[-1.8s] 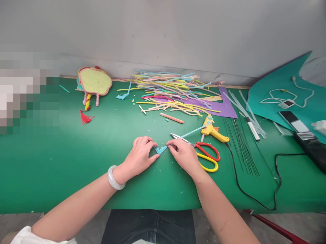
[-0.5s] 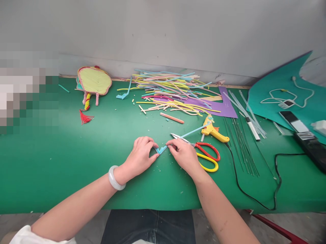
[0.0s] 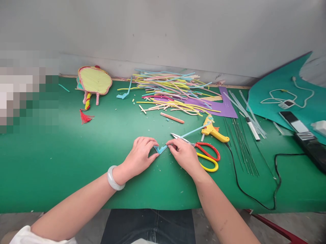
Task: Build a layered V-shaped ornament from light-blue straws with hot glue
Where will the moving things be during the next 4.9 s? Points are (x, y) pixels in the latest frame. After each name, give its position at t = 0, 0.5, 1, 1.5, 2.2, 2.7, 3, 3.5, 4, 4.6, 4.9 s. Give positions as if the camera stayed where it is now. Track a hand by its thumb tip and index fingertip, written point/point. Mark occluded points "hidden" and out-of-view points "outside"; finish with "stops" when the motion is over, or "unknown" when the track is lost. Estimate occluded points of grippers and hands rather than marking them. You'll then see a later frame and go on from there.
left hand: (157, 153)/(158, 147) (157, 153)/(158, 148) (157, 153)/(158, 149) (157, 158)/(163, 152) (161, 162)/(162, 152) (161, 161)/(162, 152) (161, 161)/(162, 153) (160, 162)/(161, 153) (160, 161)/(161, 153) (157, 153)/(156, 145) (158, 154)/(158, 146)

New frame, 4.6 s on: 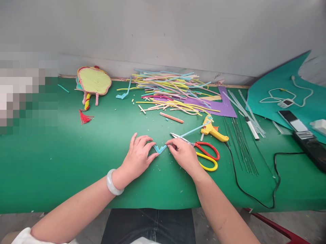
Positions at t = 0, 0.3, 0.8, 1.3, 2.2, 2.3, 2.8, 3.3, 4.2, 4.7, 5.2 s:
left hand: (156, 153)/(156, 145) (157, 153)/(157, 146) (157, 152)/(158, 147) (158, 152)/(158, 149) (158, 152)/(156, 150) (158, 152)/(156, 150) (157, 151)/(157, 146) (159, 166)/(160, 154) (166, 169)/(163, 154) stops
right hand: (170, 145)/(166, 145) (170, 145)/(166, 145) (170, 145)/(166, 145) (169, 145)/(166, 145) (170, 145)/(166, 145) (170, 145)/(166, 145) (170, 145)/(166, 145) (170, 145)/(166, 145) (171, 145)/(166, 144) (192, 142)/(188, 139) (202, 156)/(198, 143)

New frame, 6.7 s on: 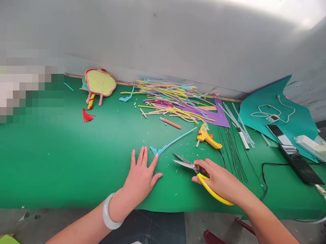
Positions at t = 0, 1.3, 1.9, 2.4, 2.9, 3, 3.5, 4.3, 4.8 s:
red and yellow handled scissors: (201, 174) (190, 161) (187, 165) (186, 168) (187, 168) (187, 168) (187, 169) (193, 173) (194, 184)
left hand: (160, 172)/(158, 156) (160, 172)/(158, 156) (160, 172)/(158, 156) (160, 172)/(158, 156) (160, 173)/(157, 156) (161, 173)/(158, 156) (161, 173)/(158, 157) (159, 172)/(158, 155) (146, 156)/(147, 157)
right hand: (194, 176)/(194, 170) (179, 165)/(182, 163) (175, 167)/(181, 168) (174, 167)/(184, 171) (174, 167)/(185, 171) (174, 167)/(185, 171) (175, 168)/(184, 172) (181, 172)/(187, 172) (183, 185)/(188, 179)

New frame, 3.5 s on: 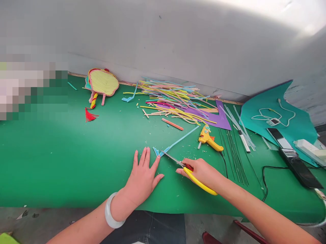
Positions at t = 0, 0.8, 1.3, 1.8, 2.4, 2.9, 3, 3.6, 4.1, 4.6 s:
red and yellow handled scissors: (190, 171) (195, 174) (195, 185) (204, 166) (200, 157) stops
long light-blue straw: (180, 139) (185, 143) (185, 143) (188, 145) (187, 145) (189, 142) (188, 141) (188, 144) (185, 145) (187, 141)
short light-blue straw piece: hidden hidden hidden hidden hidden hidden (170, 151) (170, 152) (160, 135) (162, 148)
left hand: (163, 174)/(159, 157) (161, 173)/(160, 156) (149, 157)/(150, 158) (173, 159)/(171, 157) (170, 155)/(170, 157) (170, 151)/(170, 154) (168, 148)/(168, 151) (170, 148)/(168, 152) (160, 137)/(158, 138) (160, 146)/(159, 145)
right hand: (177, 169)/(186, 174) (183, 173)/(189, 173) (185, 187)/(189, 181) (202, 167)/(204, 161) (200, 161)/(201, 150) (175, 151)/(171, 151) (175, 152)/(171, 152) (176, 153)/(171, 152) (173, 156)/(172, 154) (163, 149)/(163, 148)

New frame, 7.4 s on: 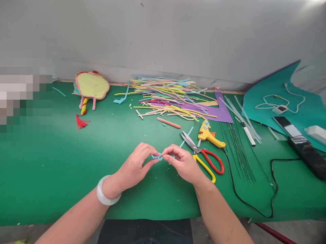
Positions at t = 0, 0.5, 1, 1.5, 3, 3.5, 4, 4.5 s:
short light-blue straw piece: (160, 156) (159, 156) (158, 155) (159, 164) (156, 152) stops
left hand: (156, 159)/(159, 158) (157, 157)/(158, 159) (158, 156)/(155, 161) (160, 162)/(156, 165) (153, 160)/(156, 148) (154, 160)/(157, 153) stops
right hand: (163, 156)/(162, 157) (163, 155)/(161, 157) (161, 161)/(157, 151) (160, 166)/(156, 160) (158, 150)/(157, 153) (159, 151)/(158, 153) (160, 152)/(160, 153) (160, 152)/(160, 154)

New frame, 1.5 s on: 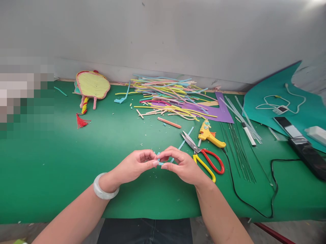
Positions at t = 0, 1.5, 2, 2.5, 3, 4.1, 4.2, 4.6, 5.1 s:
short light-blue straw piece: (160, 163) (157, 151) stops
left hand: (160, 161)/(157, 165) (153, 160)/(156, 147) (154, 159)/(157, 152) (154, 159)/(156, 152) (154, 159)/(156, 153) (155, 159)/(156, 153) (155, 159)/(157, 153) (145, 146)/(148, 143) (152, 156)/(154, 150)
right hand: (161, 165)/(157, 159) (158, 149)/(158, 152) (159, 151)/(158, 153) (160, 151)/(161, 152) (160, 151)/(161, 154) (161, 155)/(159, 154) (161, 155)/(159, 154) (166, 143)/(163, 145) (162, 149)/(160, 152)

